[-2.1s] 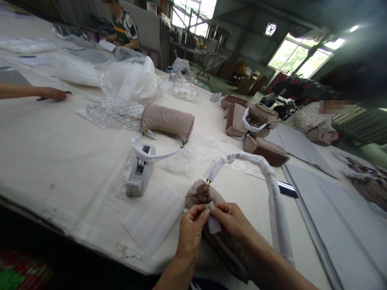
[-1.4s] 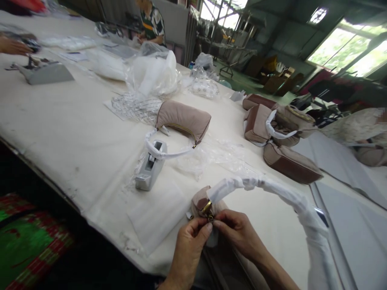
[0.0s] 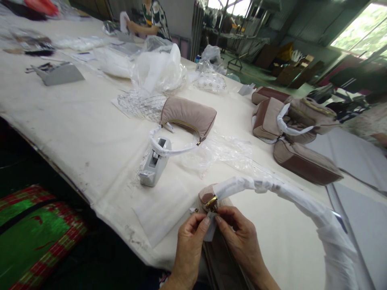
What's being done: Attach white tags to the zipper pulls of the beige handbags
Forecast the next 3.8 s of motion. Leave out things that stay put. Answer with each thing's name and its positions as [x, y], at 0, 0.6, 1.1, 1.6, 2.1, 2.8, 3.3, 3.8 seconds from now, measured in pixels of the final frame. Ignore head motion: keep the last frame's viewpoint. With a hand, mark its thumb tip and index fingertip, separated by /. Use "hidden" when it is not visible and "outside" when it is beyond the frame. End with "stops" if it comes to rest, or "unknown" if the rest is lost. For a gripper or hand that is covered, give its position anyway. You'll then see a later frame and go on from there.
beige handbag with white-wrapped handle: [219, 256] [224, 252] [224, 250] [221, 248] [223, 249] [223, 250] [225, 248] [226, 246]
white paper tag: [210, 228] [205, 218] [206, 212] [201, 210] [203, 213] [202, 211] [205, 212] [208, 210]
left hand: [210, 218]/[212, 218] [212, 217]/[209, 208] [207, 211]/[211, 219] [207, 208]/[208, 208] [208, 213]/[212, 215] [207, 211]/[206, 206] [208, 211]/[208, 213] [209, 212]/[208, 214]
right hand: [217, 218]/[216, 214] [220, 211]/[213, 212] [218, 212]/[210, 207] [218, 208]/[212, 209] [217, 212]/[207, 206] [217, 209]/[208, 209] [219, 215]/[211, 210] [221, 217]/[215, 209]

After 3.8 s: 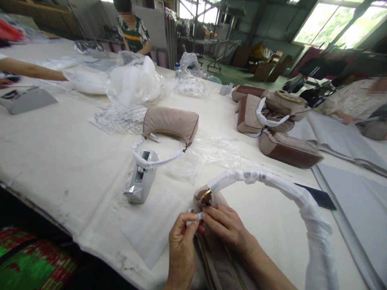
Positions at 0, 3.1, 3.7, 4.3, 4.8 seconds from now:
beige handbag with white-wrapped handle: [215, 254] hidden [213, 249] [220, 250] [230, 254]
white paper tag: [195, 219] hidden [202, 217] stops
right hand: [209, 224]/[201, 217] [120, 209]/[124, 210] unknown

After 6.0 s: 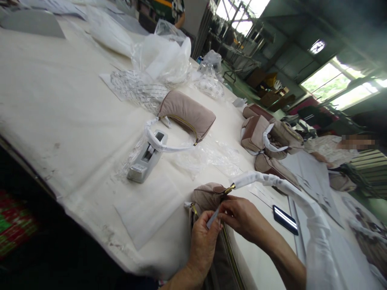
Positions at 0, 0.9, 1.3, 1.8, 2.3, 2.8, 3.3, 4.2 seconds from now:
left hand: [219, 216]/[220, 218] [218, 219]/[219, 220] [218, 217]/[219, 220] [217, 216]/[217, 220] [217, 216]/[215, 224] [217, 222]/[217, 225] [219, 223]/[220, 228] [216, 228]/[213, 225]
right hand: [222, 215]/[221, 219] [219, 214]/[223, 210] [231, 218]/[227, 219] [221, 221]/[214, 214] [217, 217]/[211, 210] [229, 224]/[223, 222] [218, 212]/[219, 220] [223, 215]/[216, 219]

